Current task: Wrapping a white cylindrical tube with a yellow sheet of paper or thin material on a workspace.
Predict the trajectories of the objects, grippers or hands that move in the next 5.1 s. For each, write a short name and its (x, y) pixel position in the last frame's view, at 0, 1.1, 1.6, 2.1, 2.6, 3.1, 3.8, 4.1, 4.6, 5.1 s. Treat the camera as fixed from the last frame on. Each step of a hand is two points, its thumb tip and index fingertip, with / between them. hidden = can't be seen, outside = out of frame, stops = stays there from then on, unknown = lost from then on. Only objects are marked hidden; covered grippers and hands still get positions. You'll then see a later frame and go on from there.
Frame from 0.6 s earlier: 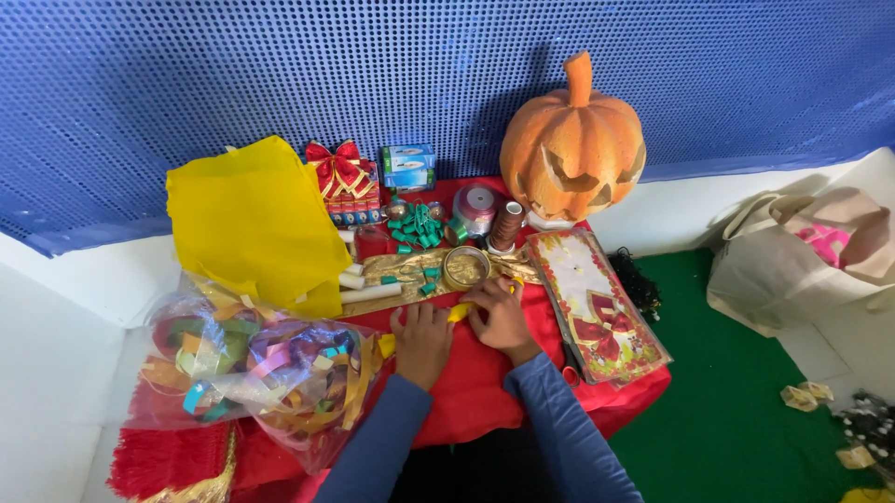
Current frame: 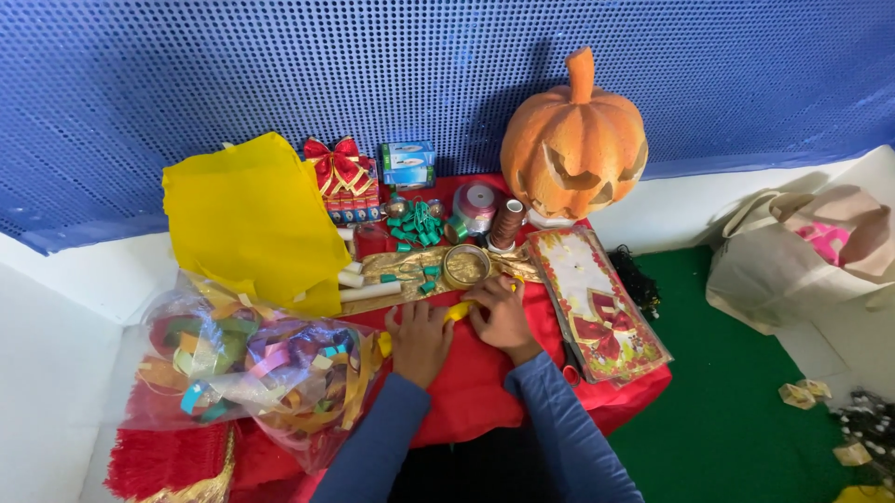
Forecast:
yellow wrapping sheet: (457, 312) (454, 303) (454, 303) (451, 305) (456, 294) (470, 297) (463, 289) (464, 294) (456, 305) (455, 309)
left hand: (450, 321)/(442, 314) (446, 320)/(438, 313) (458, 332)/(447, 317) (457, 335)/(451, 319) (451, 331)/(449, 316) (465, 339)/(459, 324) (466, 337)/(459, 324) (468, 347)/(462, 331) (468, 367)/(461, 343) (479, 369)/(471, 353)
right hand: (469, 310)/(464, 301) (475, 306)/(462, 290) (476, 304)/(471, 294) (489, 289)/(488, 280) (497, 270)/(501, 267) (518, 263)/(522, 264) (518, 289)/(515, 282) (546, 327)/(537, 326) (537, 324)/(527, 317) (531, 326)/(520, 321)

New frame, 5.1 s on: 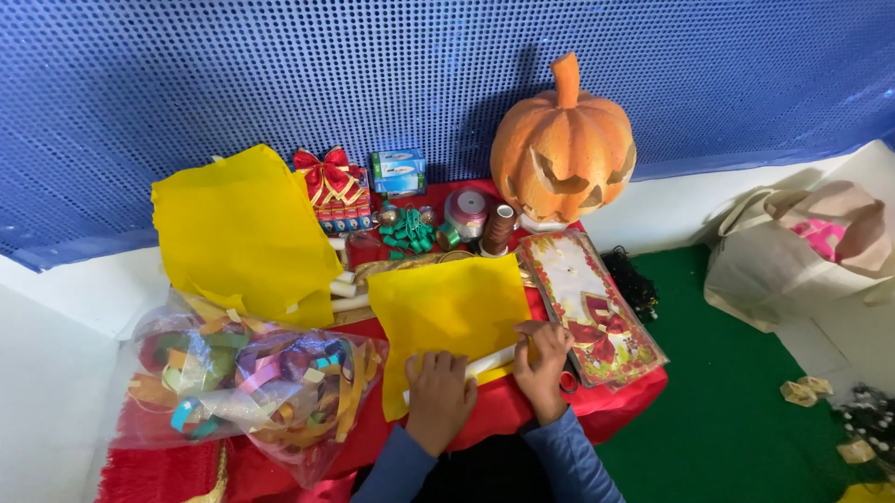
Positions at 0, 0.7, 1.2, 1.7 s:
white cylindrical tube: (471, 369) (476, 387) (472, 393) (469, 377)
left hand: (475, 379)/(466, 363) (481, 396)/(474, 383) (474, 389)/(471, 390) (473, 378)/(470, 377)
right hand: (525, 335)/(515, 330) (491, 347)/(484, 339) (485, 363)/(473, 332) (510, 348)/(494, 319)

